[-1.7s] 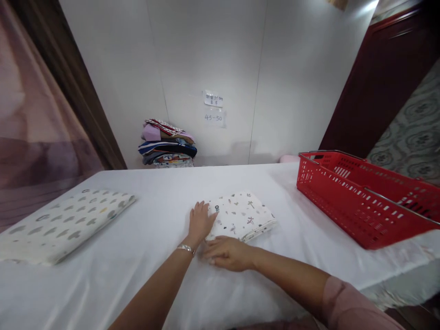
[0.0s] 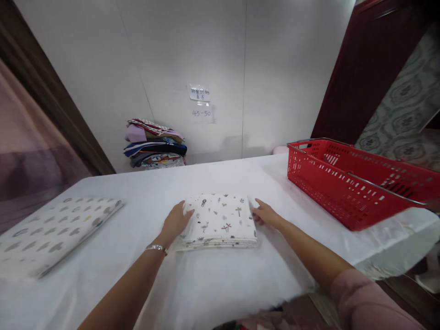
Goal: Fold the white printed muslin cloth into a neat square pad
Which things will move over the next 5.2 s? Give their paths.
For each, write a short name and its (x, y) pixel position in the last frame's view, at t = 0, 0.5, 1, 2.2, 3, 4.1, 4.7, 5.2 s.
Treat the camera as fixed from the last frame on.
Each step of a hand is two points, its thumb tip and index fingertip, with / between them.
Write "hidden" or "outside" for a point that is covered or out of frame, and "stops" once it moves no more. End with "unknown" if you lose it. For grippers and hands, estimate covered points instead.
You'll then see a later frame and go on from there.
left hand: (192, 210)/(183, 202) (194, 222)/(188, 213) (201, 220)/(195, 209) (221, 208)/(216, 197) (210, 201)/(207, 196) (181, 235)/(183, 236) (179, 240)/(180, 246) (180, 242)/(180, 247)
right hand: (251, 208)/(256, 199) (246, 199)/(243, 193) (246, 198)/(241, 197) (229, 207)/(232, 194) (227, 210)/(230, 200) (208, 235)/(204, 233) (189, 237)/(188, 240) (186, 242)/(186, 243)

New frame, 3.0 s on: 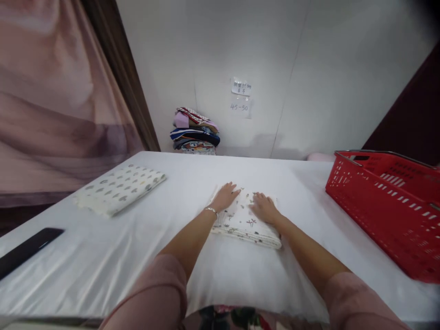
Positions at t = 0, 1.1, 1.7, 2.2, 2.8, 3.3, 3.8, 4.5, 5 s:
left hand: (237, 192)/(235, 186) (208, 215)/(209, 217) (206, 219)/(206, 225) (207, 221)/(206, 226) (207, 225)/(206, 226) (207, 225)/(207, 227) (207, 224)/(208, 227) (206, 223)/(208, 228) (211, 223)/(207, 231)
right hand: (252, 205)/(255, 195) (233, 222)/(229, 219) (215, 219)/(213, 222) (212, 222)/(211, 224) (213, 223)/(212, 224) (212, 225)/(212, 224) (213, 223)/(213, 222) (211, 225)/(211, 223) (213, 219)/(213, 219)

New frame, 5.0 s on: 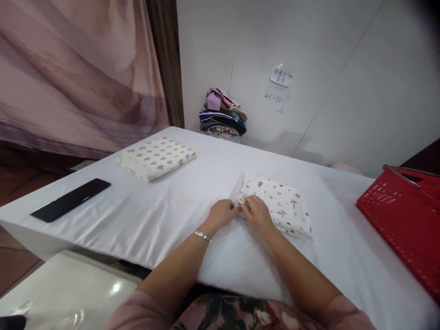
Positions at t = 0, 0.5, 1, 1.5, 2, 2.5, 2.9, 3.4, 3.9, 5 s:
left hand: (239, 207)/(233, 213) (239, 206)/(234, 206) (238, 199)/(234, 200) (237, 200)/(234, 200) (237, 201)/(235, 200) (239, 202)/(235, 201) (239, 202)/(235, 201) (240, 199)/(233, 197) (245, 204)/(235, 196) (257, 186)/(250, 177)
right hand: (244, 204)/(243, 204) (245, 204)/(243, 204) (241, 206)/(240, 208) (268, 220)/(264, 215) (315, 230)/(312, 233) (305, 223)/(313, 231) (302, 228)/(310, 237) (300, 228)/(308, 236) (307, 227)/(313, 233) (302, 200)/(305, 192)

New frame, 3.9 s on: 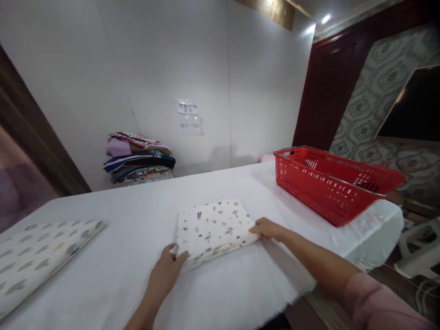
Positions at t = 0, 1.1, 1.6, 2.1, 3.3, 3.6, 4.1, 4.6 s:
white printed muslin cloth: (214, 232) (224, 234) (230, 234) (215, 217) (218, 211) stops
left hand: (187, 251)/(177, 246) (197, 220)/(188, 214) (197, 221)/(187, 218) (182, 202)/(182, 208) (204, 246)/(201, 249) stops
right hand: (252, 230)/(258, 232) (241, 208)/(242, 199) (242, 210)/(244, 198) (219, 199)/(218, 191) (208, 237)/(202, 238) (206, 237)/(203, 241) (205, 241)/(202, 242) (207, 241)/(205, 243)

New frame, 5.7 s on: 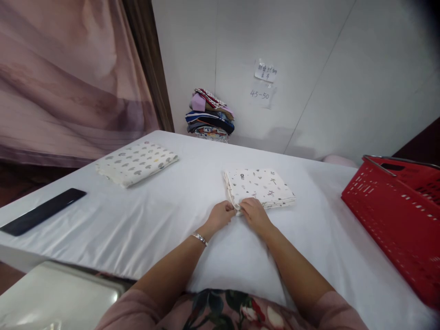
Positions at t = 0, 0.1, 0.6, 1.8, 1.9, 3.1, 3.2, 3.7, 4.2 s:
white printed muslin cloth: (259, 189) (259, 189) (258, 189) (255, 188) (255, 188) (253, 185) (253, 186) (255, 188) (259, 205)
left hand: (236, 213)/(233, 212) (236, 213)/(233, 213) (228, 198)/(228, 197) (222, 173)/(225, 172) (222, 173)/(225, 171) (250, 209)/(254, 197) (250, 209)/(254, 197) (245, 211)/(252, 199) (232, 219)/(237, 214)
right hand: (242, 209)/(238, 207) (243, 209)/(238, 208) (241, 214)/(236, 208) (239, 212)/(232, 208) (238, 212)/(232, 207) (288, 192)/(290, 198) (288, 193)/(289, 197) (285, 197)/(289, 202) (289, 228)/(294, 233)

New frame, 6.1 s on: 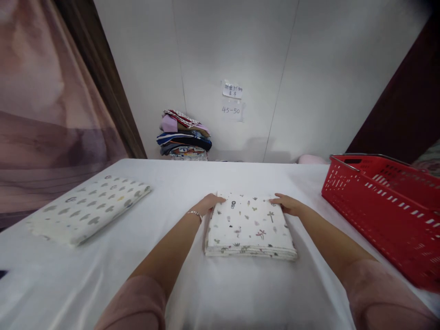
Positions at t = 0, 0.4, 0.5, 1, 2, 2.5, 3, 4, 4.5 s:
white printed muslin cloth: (249, 225) (250, 221) (249, 212) (244, 224) (243, 232) stops
left hand: (227, 201)/(222, 201) (224, 196)/(222, 195) (223, 188)/(220, 185) (205, 244)/(216, 235) (212, 221)/(211, 222) (217, 215)/(212, 216) (214, 214)/(211, 216) (216, 203)/(211, 199) (225, 208)/(219, 199)
right hand: (269, 201)/(274, 195) (275, 197)/(278, 185) (278, 189)/(281, 175) (288, 237)/(276, 229) (258, 239)/(252, 225) (254, 231)/(252, 220) (258, 225)/(255, 217) (264, 204)/(265, 195) (252, 207)/(256, 197)

